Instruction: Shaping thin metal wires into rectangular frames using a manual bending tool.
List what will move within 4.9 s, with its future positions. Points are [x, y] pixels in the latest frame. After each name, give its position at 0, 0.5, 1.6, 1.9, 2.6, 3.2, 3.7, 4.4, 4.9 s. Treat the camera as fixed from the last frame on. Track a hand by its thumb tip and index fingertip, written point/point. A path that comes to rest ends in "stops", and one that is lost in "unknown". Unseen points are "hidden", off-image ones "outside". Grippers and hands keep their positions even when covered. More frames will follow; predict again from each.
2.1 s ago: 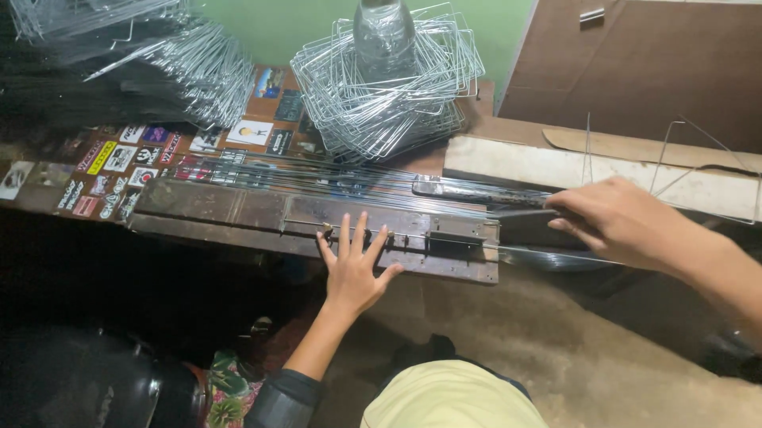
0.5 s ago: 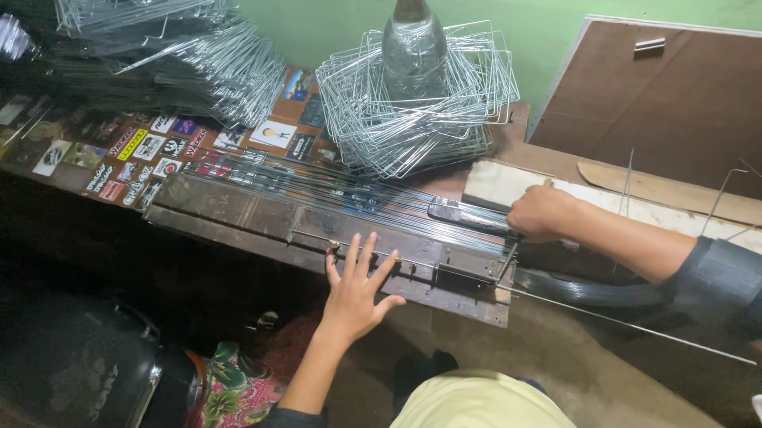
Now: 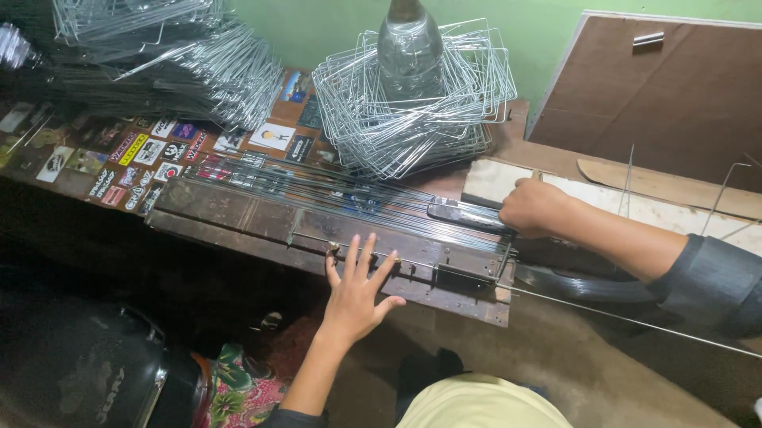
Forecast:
metal rod bending tool: [517, 231] [522, 234] [527, 237] [534, 243] [561, 267] [563, 291] [560, 297] [562, 304] [506, 331]
right hand: [526, 223]/[529, 222] [532, 232]/[533, 230] [537, 240]/[534, 231] [549, 245]/[552, 241] [570, 283]/[592, 281] [561, 301]/[576, 303] [563, 310]/[570, 313] [567, 311]/[574, 312] [498, 326]/[507, 335]

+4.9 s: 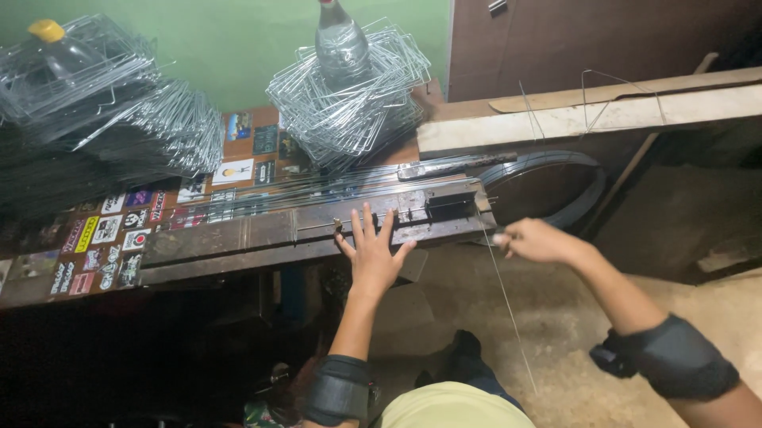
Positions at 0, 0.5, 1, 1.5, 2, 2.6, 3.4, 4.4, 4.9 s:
thin silver wire: [479, 203] [476, 201] [491, 173] [446, 161] [408, 211] [410, 213] stops
metal rod bending tool: [502, 241] [511, 274] [539, 257] [565, 220] [530, 195] [520, 186] [517, 180] [527, 172] [503, 164]
left hand: [413, 245]/[390, 211] [403, 235]/[385, 207] [365, 204]/[369, 197] [378, 242]/[379, 231] [408, 284]/[403, 252] [421, 296]/[414, 261] [415, 237]/[410, 209] [415, 245]/[412, 213] [421, 250]/[413, 212]
right hand: [496, 239]/[505, 247] [499, 284]/[494, 282] [522, 257]/[517, 246] [552, 213]/[549, 202] [535, 199]/[529, 194] [518, 188]/[522, 189] [512, 189]/[521, 186] [527, 176]/[536, 171] [513, 164]/[520, 161]

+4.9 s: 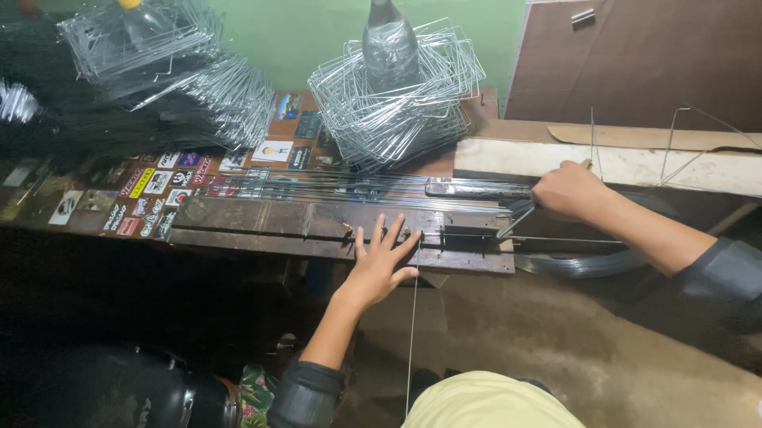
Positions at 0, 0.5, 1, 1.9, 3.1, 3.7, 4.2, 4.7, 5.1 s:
metal rod bending tool: [538, 202] [521, 193] [519, 194] [536, 215] [552, 250] [545, 259] [556, 249] [493, 285] [510, 273]
left hand: [417, 275]/[419, 235] [418, 276]/[420, 233] [418, 279]/[419, 233] [419, 276]/[420, 231] [415, 275]/[418, 232] [410, 271]/[414, 230] [410, 272]/[412, 231] [407, 266]/[410, 228] [405, 261]/[409, 229]
right hand: [549, 205]/[558, 203] [525, 182]/[534, 184] [527, 190]/[526, 190] [549, 212]/[551, 212] [560, 260]/[572, 264] [552, 276]/[565, 287] [549, 256]/[563, 255] [479, 295]/[484, 298] [484, 282]/[479, 292]

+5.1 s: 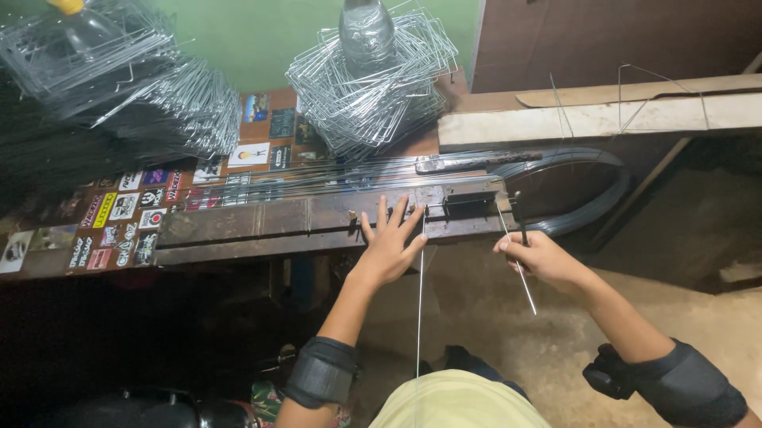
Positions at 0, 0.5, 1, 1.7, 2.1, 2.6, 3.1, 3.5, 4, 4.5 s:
thin silver wire: [425, 208] [408, 191] [375, 254] [390, 276] [396, 280] [396, 279] [397, 282] stops
metal rod bending tool: [524, 232] [495, 228] [487, 231] [510, 187] [511, 186] [511, 183] [530, 184] [557, 186] [525, 164] [513, 163]
left hand: [425, 239]/[421, 209] [417, 228]/[407, 189] [377, 220]/[380, 209] [388, 249]/[376, 216] [395, 252]/[383, 220] [386, 234]/[385, 211] [389, 236]/[387, 212] [387, 239]/[386, 215] stops
right hand: [501, 245]/[497, 256] [464, 249]/[457, 256] [480, 248]/[480, 244] [501, 193]/[508, 195] [504, 198]/[509, 201] [502, 197]/[510, 198] [521, 197]/[527, 191] [559, 193]/[571, 188] [529, 166]/[541, 160] [517, 158]/[527, 155]

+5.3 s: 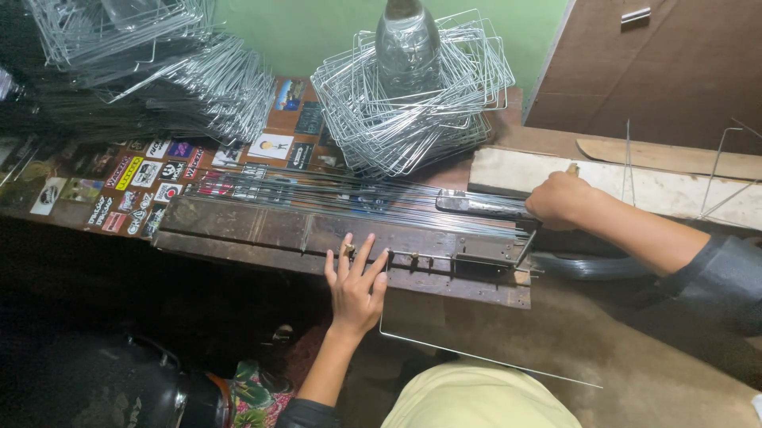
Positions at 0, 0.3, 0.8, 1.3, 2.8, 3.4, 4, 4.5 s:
thin silver wire: [381, 333] [382, 332] [380, 330] [378, 325] [373, 323] [377, 320] [384, 259] [376, 242]
metal rod bending tool: [543, 219] [548, 222] [555, 238] [567, 256] [569, 288] [528, 358] [556, 340] [569, 339]
left hand: [382, 274]/[386, 253] [382, 274]/[387, 251] [380, 274]/[386, 251] [377, 271]/[385, 249] [380, 276]/[385, 252] [377, 292]/[382, 272] [372, 252]/[381, 244] [362, 240]/[370, 232]
right hand: [553, 214]/[555, 214] [557, 222]/[557, 218] [565, 242]/[572, 239] [589, 260]/[604, 254] [571, 298]/[573, 297] [517, 370]/[518, 369] [545, 317]/[553, 320] [555, 314]/[564, 313]

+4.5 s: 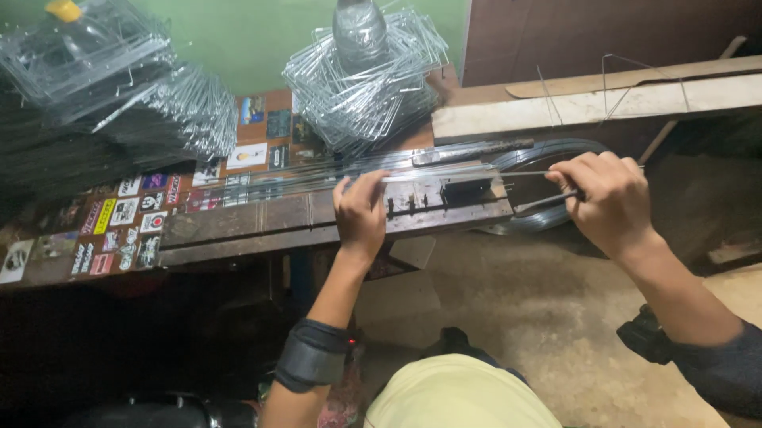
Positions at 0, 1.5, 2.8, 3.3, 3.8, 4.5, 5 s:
thin silver wire: [395, 178] [391, 206] [400, 202] stops
metal rod bending tool: [567, 195] [524, 178] [523, 177] [528, 177] [533, 178] [562, 154] [540, 149]
left hand: [381, 183]/[386, 175] [396, 232]/[388, 206] [401, 265]/[399, 199] [410, 265]/[401, 197] stops
right hand: [551, 180]/[557, 179] [521, 175]/[523, 173] [519, 181]/[522, 178] [527, 184]/[521, 175] [536, 181]/[529, 173] [558, 166]/[577, 157] [544, 152]/[554, 146]

